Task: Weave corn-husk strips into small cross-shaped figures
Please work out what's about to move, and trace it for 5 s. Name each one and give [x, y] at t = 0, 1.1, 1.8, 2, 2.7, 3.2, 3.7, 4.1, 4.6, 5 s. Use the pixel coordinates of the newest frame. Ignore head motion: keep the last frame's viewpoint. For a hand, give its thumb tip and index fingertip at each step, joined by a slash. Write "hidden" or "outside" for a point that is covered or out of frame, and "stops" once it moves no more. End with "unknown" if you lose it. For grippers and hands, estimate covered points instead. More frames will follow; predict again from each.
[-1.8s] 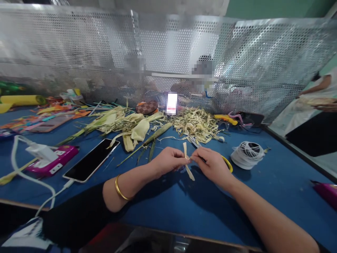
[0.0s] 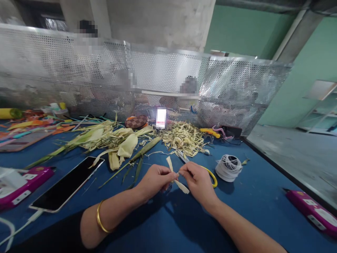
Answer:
cross-shaped corn-husk figure: [175, 176] [173, 171] [171, 171] [170, 172] [170, 175] [173, 169] [174, 170] [174, 173] [175, 178] [173, 170]
left hand: [181, 174]/[177, 184] [176, 164]/[178, 171] [177, 169]/[174, 175] [177, 171]/[174, 173] [179, 174]/[173, 175] [177, 166]/[174, 166] [178, 174]/[178, 174] [176, 178]/[177, 176] [181, 180]/[178, 184] [177, 170]/[178, 170]

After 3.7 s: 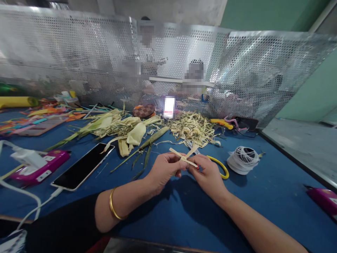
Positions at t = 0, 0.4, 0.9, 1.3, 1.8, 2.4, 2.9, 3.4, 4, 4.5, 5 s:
cross-shaped corn-husk figure: [184, 159] [185, 162] [186, 167] [183, 158] [185, 162] [185, 166] [186, 161] [187, 166] [182, 164] [178, 167] [180, 173]
short yellow-green husk piece: [262, 155] [262, 155] [262, 155] [262, 155] [262, 155] [262, 155] [262, 155] [262, 155] [262, 155] [262, 155] [258, 137]
left hand: [189, 163]/[188, 162] [187, 167]/[188, 165] [192, 169]/[189, 173] [188, 159]/[188, 159] [189, 165]/[187, 162] [189, 165]/[189, 163] [191, 160]/[189, 158] [193, 164]/[191, 168] [183, 161]/[185, 160] [181, 176]/[184, 167] [185, 179]/[184, 180]
right hand: [186, 163]/[185, 171] [191, 159]/[187, 158] [191, 159]/[190, 165] [187, 171]/[179, 166] [186, 180]/[179, 176] [194, 157]/[193, 152] [188, 163]/[186, 169] [188, 164]/[188, 174] [188, 165]/[186, 163] [195, 160]/[189, 159] [252, 156]/[250, 156]

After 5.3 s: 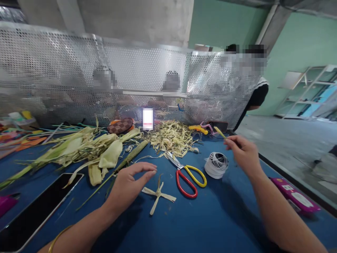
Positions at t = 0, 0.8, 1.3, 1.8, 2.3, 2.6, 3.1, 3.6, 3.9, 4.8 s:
short yellow-green husk piece: [221, 133] [162, 157] [158, 157] [161, 158] [175, 154] [184, 152] [196, 148] stops
pale corn husk with curled tip: [85, 165] [85, 165] [85, 165] [85, 165] [85, 165] [85, 165] [85, 165] [106, 160] [116, 157] [123, 150]
left hand: [156, 172]/[158, 175] [161, 152]/[158, 160] [168, 160]/[164, 165] [163, 157]/[162, 160] [135, 137]/[137, 136] [133, 156]/[132, 156] [135, 162]/[133, 159] [110, 144]/[109, 146] [119, 150]/[117, 149] [128, 134]/[129, 137]
right hand: [225, 142]/[223, 144] [165, 159]/[168, 165] [166, 164]/[169, 171] [165, 166]/[172, 174] [207, 138]/[208, 136] [185, 155]/[185, 151] [168, 181]/[169, 178] [170, 182]/[170, 179] [170, 181]/[170, 179] [171, 176]/[169, 177]

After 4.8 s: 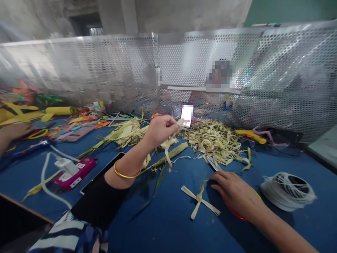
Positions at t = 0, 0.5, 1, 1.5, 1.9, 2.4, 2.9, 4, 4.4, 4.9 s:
pale corn husk with curled tip: [170, 142] [214, 157] [187, 156] [176, 139] hidden hidden hidden hidden hidden hidden
long pale corn-husk strip: hidden hidden [212, 188] [272, 190] [202, 159] [208, 160] [210, 158] [213, 165] [215, 166] [226, 188]
left hand: [176, 127]/[176, 130] [209, 157]/[210, 159] [194, 142]/[191, 147] [178, 133]/[177, 136] [198, 144]/[194, 145] [199, 144]/[203, 151] [207, 151]/[206, 151] [213, 158]/[208, 159] [215, 162]/[215, 161] [220, 161]/[214, 167]
right hand: [214, 182]/[210, 181] [214, 158]/[216, 164] [232, 194]/[234, 199] [289, 163]/[288, 172] [228, 155]/[227, 152] [213, 168]/[218, 180] [214, 166]/[218, 179] [216, 165]/[216, 173] [220, 165]/[220, 172] [217, 165]/[220, 173]

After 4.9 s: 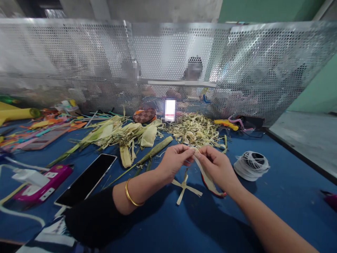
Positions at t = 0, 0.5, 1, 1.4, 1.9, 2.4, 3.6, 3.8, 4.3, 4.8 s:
long pale corn-husk strip: [204, 172] [204, 180] [196, 177] [194, 178] [192, 183] [196, 182] [201, 181] [199, 180] [197, 178] [201, 173]

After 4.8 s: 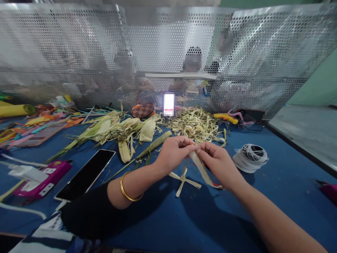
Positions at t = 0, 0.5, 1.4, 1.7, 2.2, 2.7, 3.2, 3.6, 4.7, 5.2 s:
long pale corn-husk strip: [200, 166] [193, 152] [196, 152] [195, 151] [195, 149] [195, 150] [196, 153] [196, 147] [197, 150] [196, 152]
left hand: [196, 147]/[195, 149] [193, 143]/[190, 146] [197, 146]/[193, 152] [197, 145]/[194, 150] [197, 141]/[191, 149] [197, 144]/[191, 146] [201, 144]/[195, 150] [192, 138]/[191, 145] [199, 142]/[194, 148] [197, 140]/[189, 151]
right hand: [194, 149]/[197, 157] [194, 150]/[197, 155] [197, 148]/[199, 155] [198, 149]/[201, 155] [201, 148]/[203, 153] [199, 149]/[197, 150] [199, 149]/[201, 155] [203, 147]/[204, 153] [205, 148]/[205, 154] [204, 152]/[205, 158]

